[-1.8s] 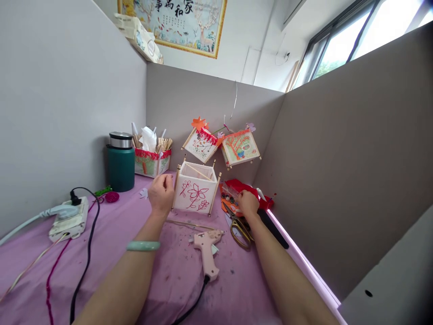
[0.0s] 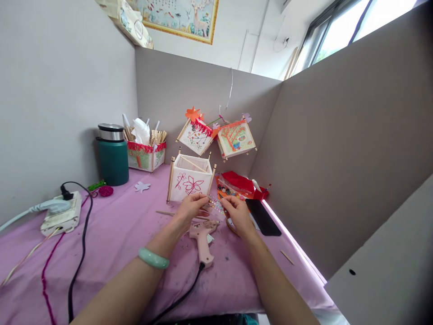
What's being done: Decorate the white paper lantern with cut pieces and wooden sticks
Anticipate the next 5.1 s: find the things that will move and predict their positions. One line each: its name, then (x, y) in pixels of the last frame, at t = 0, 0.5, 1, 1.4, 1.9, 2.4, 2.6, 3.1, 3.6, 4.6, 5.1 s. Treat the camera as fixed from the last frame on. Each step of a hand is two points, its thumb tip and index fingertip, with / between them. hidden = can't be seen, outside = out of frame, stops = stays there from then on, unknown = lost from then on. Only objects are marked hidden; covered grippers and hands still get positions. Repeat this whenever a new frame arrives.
right hand: (221, 199)/(222, 205) (219, 200)/(222, 206) (217, 202)/(219, 208) (224, 196)/(221, 205) (220, 199)/(222, 205) (222, 200)/(222, 198) (221, 202)/(216, 200) (220, 200)/(221, 195) (221, 201)/(219, 198) (218, 202)/(216, 204) (220, 201)/(217, 204)

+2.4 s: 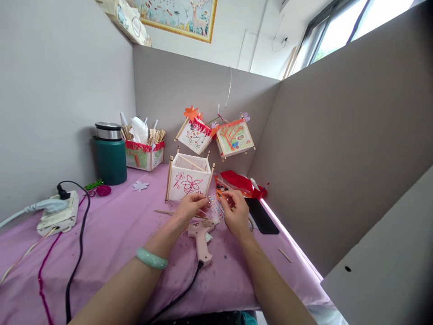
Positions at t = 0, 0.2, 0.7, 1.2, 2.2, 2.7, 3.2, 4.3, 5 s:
right hand: (221, 199)/(220, 197) (219, 201)/(215, 199) (219, 199)/(219, 194) (219, 200)/(218, 197) (217, 200)/(215, 203) (218, 200)/(215, 203) (216, 202)/(213, 203) (216, 203)/(213, 204) (222, 196)/(218, 197)

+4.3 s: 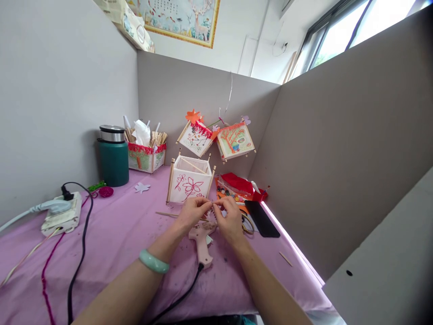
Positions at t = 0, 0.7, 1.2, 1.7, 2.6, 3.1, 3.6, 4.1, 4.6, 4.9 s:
clear rhinestone sticker sheet: (213, 215) (217, 212) (214, 204) (210, 195) (196, 185) stops
gold-handled scissors: (247, 226) (247, 226) (247, 226) (233, 212) (212, 220) stops
left hand: (214, 204)/(212, 208) (214, 201)/(211, 206) (207, 195)/(206, 199) (201, 189)/(200, 192) (188, 181)/(188, 184) (187, 180)/(187, 183) (187, 181)/(187, 184) (190, 181)/(189, 185) (186, 181)/(186, 184) (186, 181)/(186, 183)
right hand: (216, 205)/(213, 206) (223, 198)/(218, 200) (230, 206)/(232, 210) (233, 213)/(235, 204) (219, 219)/(210, 226) (216, 218)/(209, 226) (216, 220)/(208, 225) (216, 218)/(211, 226) (215, 220)/(210, 227) (215, 219)/(213, 231)

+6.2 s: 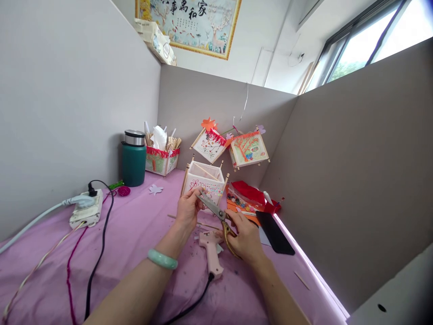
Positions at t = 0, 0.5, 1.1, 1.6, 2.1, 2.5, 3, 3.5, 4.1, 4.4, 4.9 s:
clear rhinestone sticker sheet: (207, 193) (208, 197) (208, 197) (208, 197) (208, 198) (208, 198) (208, 199) (199, 197) (173, 205) (157, 209) (157, 209)
left hand: (204, 188)/(204, 191) (205, 190)/(204, 192) (206, 190)/(205, 193) (205, 191)/(202, 193) (205, 190)/(202, 194) (205, 190)/(202, 194) (205, 190)/(203, 193) (194, 187)/(194, 192) (174, 190)/(177, 186) (200, 198)/(203, 197) (196, 199)/(200, 200)
right hand: (223, 228)/(224, 212) (233, 224)/(230, 208) (236, 224)/(231, 205) (236, 223)/(230, 207) (237, 223)/(231, 206) (235, 223)/(231, 207) (235, 222)/(230, 208) (233, 223)/(229, 208) (234, 228)/(225, 211) stops

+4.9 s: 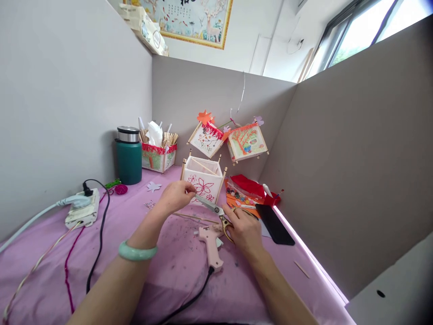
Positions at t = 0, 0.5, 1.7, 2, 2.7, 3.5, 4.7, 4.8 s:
gold-handled scissors: (221, 215) (229, 213) (260, 240) stops
left hand: (194, 195)/(197, 195) (193, 188)/(196, 187) (207, 193)/(205, 193) (206, 194)/(207, 193) (201, 185)/(204, 177) (209, 179)/(213, 177) (205, 188)/(209, 182) (205, 189)/(208, 182)
right hand: (233, 221)/(223, 205) (240, 220)/(233, 204) (206, 193)/(206, 196) (206, 193)/(205, 197) (208, 189)/(208, 193) (209, 187)/(206, 189) (227, 194)/(223, 198) (227, 195)/(223, 199)

